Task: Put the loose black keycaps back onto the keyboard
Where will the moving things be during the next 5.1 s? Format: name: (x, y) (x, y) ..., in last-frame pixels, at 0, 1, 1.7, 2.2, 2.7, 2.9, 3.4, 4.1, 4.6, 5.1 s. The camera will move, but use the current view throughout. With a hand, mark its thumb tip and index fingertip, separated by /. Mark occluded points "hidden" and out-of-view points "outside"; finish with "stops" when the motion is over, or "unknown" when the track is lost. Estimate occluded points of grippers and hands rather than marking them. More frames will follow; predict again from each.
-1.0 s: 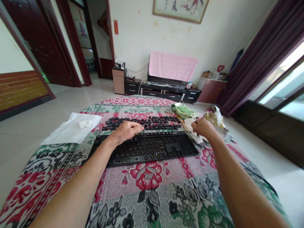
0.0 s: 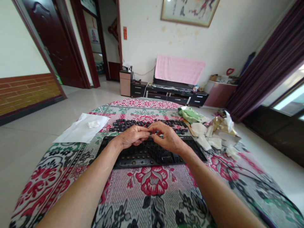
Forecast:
black keycap: (150, 132) (148, 133) (146, 140) (146, 141) (147, 141) (148, 137) (144, 135) (148, 132) stops
left hand: (150, 135)/(151, 136) (148, 132)/(144, 137) (140, 134)/(143, 135) (144, 140)/(145, 140) (145, 140)/(145, 141) (147, 132)/(146, 135) (148, 125)/(152, 132) (148, 132)/(147, 133) stops
right hand: (155, 135)/(149, 133) (151, 135)/(148, 132) (149, 142)/(147, 140) (149, 143)/(147, 141) (149, 143)/(146, 142) (150, 139)/(148, 138) (148, 136)/(145, 132) (151, 133)/(148, 131) (151, 133)/(148, 130) (151, 133)/(149, 133)

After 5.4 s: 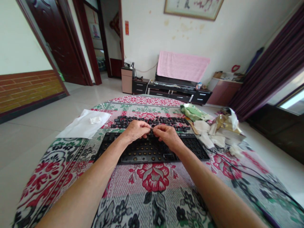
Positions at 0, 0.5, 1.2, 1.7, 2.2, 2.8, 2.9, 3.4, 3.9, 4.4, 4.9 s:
black keycap: (152, 129) (152, 136) (152, 137) (153, 137) (154, 137) (153, 138) (153, 139) (153, 139) (147, 134) stops
left hand: (150, 130)/(151, 129) (147, 131)/(148, 131) (149, 137)/(151, 138) (151, 139)/(151, 139) (151, 138)/(153, 139) (151, 136)/(151, 139) (151, 136)/(151, 139) (150, 138)/(150, 139) (147, 119)/(147, 120) (146, 120)/(145, 122) (148, 119)/(148, 121)
right hand: (155, 130)/(152, 132) (155, 136)/(155, 141) (155, 136)/(156, 142) (155, 137)/(153, 139) (155, 140)/(153, 140) (155, 140)/(152, 140) (155, 140)/(152, 140) (156, 140)/(153, 140) (161, 123)/(159, 125) (159, 116)/(157, 116) (157, 112)/(156, 114)

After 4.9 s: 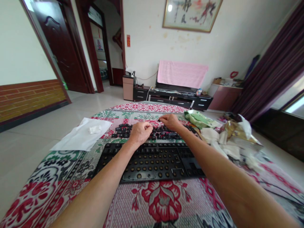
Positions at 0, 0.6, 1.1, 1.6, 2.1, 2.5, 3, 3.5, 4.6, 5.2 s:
black keycap: (159, 120) (163, 139) (164, 143) (164, 144) (164, 145) (161, 147) stops
left hand: (152, 128)/(152, 130) (163, 139)/(164, 137) (164, 144)/(167, 138) (163, 145)/(167, 139) (159, 139)/(161, 136) (160, 142)/(161, 141) stops
right hand: (161, 120)/(159, 121) (167, 141)/(163, 137) (169, 146)/(163, 141) (168, 147)/(162, 142) (168, 147)/(164, 144) (167, 150)/(162, 148) stops

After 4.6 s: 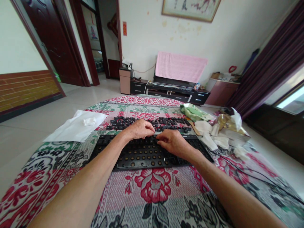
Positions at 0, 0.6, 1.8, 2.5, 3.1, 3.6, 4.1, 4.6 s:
black keycap: hidden hidden hidden hidden hidden (159, 119) (159, 128) (159, 139)
left hand: (153, 133)/(155, 134) (153, 134)/(155, 134) (155, 139)/(153, 140) stops
right hand: (160, 142)/(157, 141) (159, 141)/(156, 141) (159, 143)/(155, 141) (161, 137)/(156, 138) (162, 117)/(161, 116) (162, 118)/(160, 118) (163, 129)/(159, 127) (163, 141)/(159, 139)

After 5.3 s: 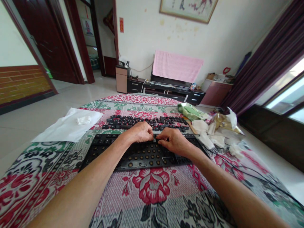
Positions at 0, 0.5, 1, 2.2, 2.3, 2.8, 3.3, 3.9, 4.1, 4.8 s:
left hand: (152, 138)/(151, 139) (153, 139)/(152, 139) (152, 139)/(152, 139) (156, 141)/(152, 141) (156, 141)/(152, 141) (156, 142)/(152, 141) (156, 143)/(153, 141) (159, 144)/(153, 145) (158, 144)/(153, 144) (156, 144)/(153, 142)
right hand: (161, 141)/(157, 140) (161, 142)/(157, 140) (161, 143)/(157, 140) (192, 143)/(192, 138) (192, 143)/(193, 137) (196, 142)/(197, 138) (198, 142)/(196, 141) stops

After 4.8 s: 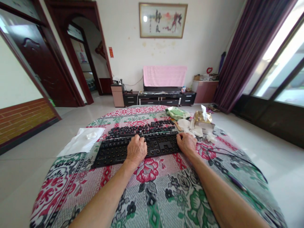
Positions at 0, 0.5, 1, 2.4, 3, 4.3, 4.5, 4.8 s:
black keycap: hidden hidden hidden hidden (160, 122) (154, 119) (157, 123) (157, 125)
left hand: (145, 142)/(144, 142) (145, 142)/(144, 142) (145, 143)/(144, 143) (145, 142)/(144, 142) (145, 133)/(144, 137) stops
right hand: (178, 135)/(178, 137) (178, 135)/(178, 137) (178, 135)/(178, 137) (179, 135)/(178, 138) (161, 121)/(161, 122) (154, 120)/(154, 122) (159, 123)/(155, 121) (159, 126)/(156, 123)

